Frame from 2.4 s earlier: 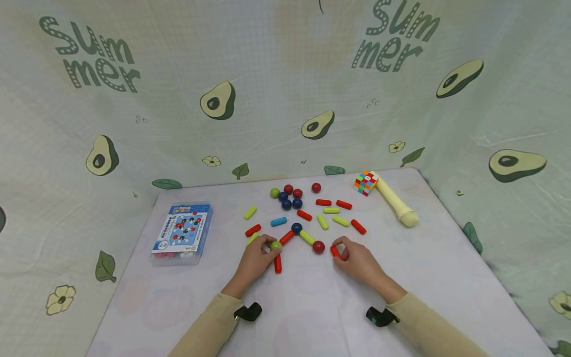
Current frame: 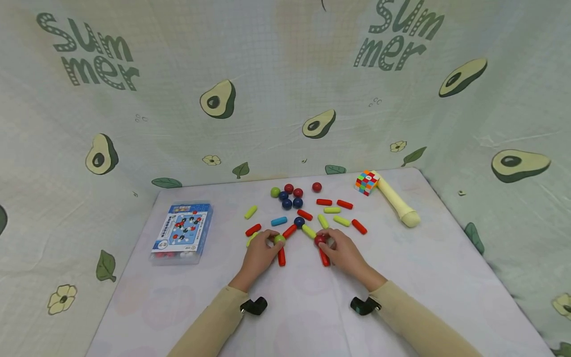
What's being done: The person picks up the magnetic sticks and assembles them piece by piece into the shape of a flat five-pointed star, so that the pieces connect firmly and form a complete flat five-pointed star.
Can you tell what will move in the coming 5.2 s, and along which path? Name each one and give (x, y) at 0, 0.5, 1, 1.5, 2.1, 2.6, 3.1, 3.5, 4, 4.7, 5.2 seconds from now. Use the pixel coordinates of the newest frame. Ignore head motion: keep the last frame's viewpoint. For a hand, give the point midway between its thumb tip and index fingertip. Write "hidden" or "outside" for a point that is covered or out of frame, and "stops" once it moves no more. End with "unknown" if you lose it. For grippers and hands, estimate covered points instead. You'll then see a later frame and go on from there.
red magnetic stick: (325, 258) (324, 256) (323, 254) (323, 254) (323, 254) (321, 254) (320, 253) (320, 254) (317, 254) stops
dark blue magnetic ball: (287, 204) (287, 204) (287, 204) (286, 204) (284, 204) (284, 212) (298, 237) (303, 253) (306, 265) stops
left hand: (283, 242) (280, 237) (281, 213) (288, 204) (287, 205) (287, 213) (302, 239) (308, 256) (311, 269) stops

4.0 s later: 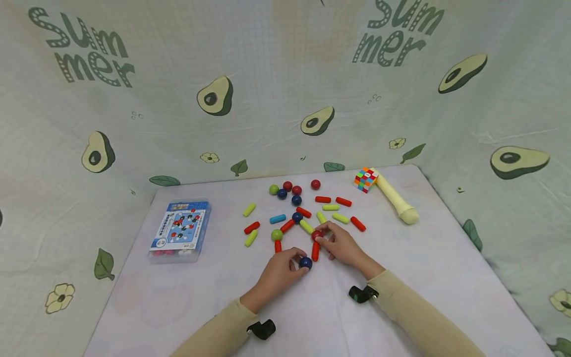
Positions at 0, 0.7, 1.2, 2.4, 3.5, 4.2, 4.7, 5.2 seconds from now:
left hand: (309, 267) (310, 269) (311, 270) (279, 237) stops
right hand: (317, 238) (318, 238) (318, 238) (318, 237) (329, 202) (320, 183) (316, 186) (316, 190)

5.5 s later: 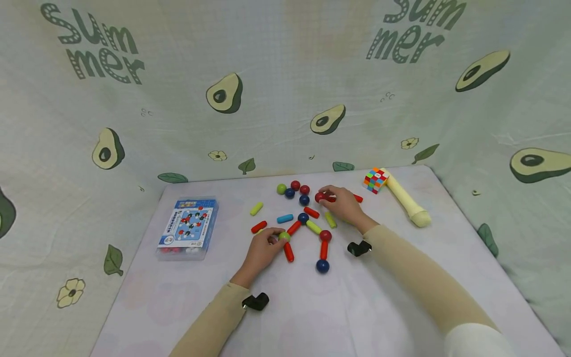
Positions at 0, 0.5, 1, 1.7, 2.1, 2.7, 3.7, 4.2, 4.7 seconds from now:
red magnetic ball: (319, 197) (313, 222) (301, 259) (294, 266) stops
red magnetic stick: (368, 225) (368, 225) (368, 225) (368, 225) (368, 225) hidden (369, 224) (337, 242) (309, 261)
right hand: (322, 199) (314, 225) (302, 263) (296, 270) (317, 242) (353, 227) (374, 228) (341, 247) (312, 265)

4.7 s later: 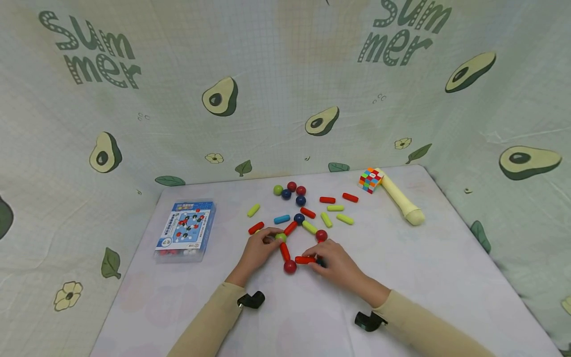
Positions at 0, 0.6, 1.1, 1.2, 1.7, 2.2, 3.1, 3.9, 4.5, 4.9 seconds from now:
red magnetic stick: (305, 260) (307, 266) (307, 267) (307, 267) (306, 272) (301, 272) (301, 272) (301, 272) (298, 274) hidden
left hand: (284, 239) (284, 239) (284, 238) (284, 239) (285, 244) (284, 246) (278, 254) (278, 248) (278, 243) (277, 243)
right hand: (308, 264) (309, 272) (320, 250) (325, 242) (323, 243) (322, 241) (318, 237) (316, 238) (287, 260) (279, 264)

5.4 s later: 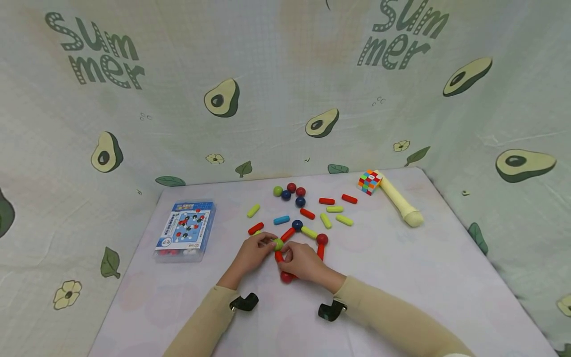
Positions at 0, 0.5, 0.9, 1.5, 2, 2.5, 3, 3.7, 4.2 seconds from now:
left hand: (277, 244) (276, 245) (277, 245) (276, 245) (277, 244) (275, 244) (274, 243) (312, 270) (315, 275)
right hand: (280, 263) (283, 260) (292, 250) (323, 236) (319, 241) (317, 242) (324, 239) (346, 224) (348, 224)

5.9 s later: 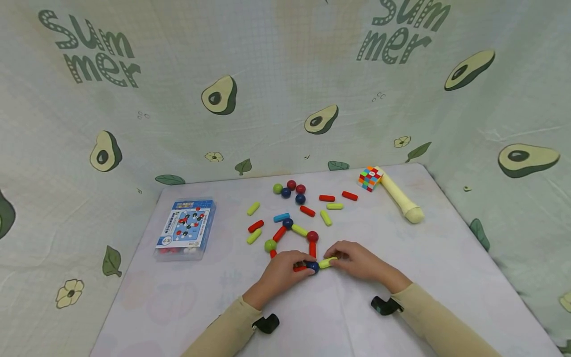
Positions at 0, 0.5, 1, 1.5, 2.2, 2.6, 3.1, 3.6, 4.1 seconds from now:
lime green magnetic stick: (326, 218) (326, 218) (326, 218) (327, 220) (330, 236) (327, 242) stops
right hand: (331, 263) (333, 244) (331, 221) (327, 223) (332, 240) (330, 246) (329, 247) (323, 221) (310, 204)

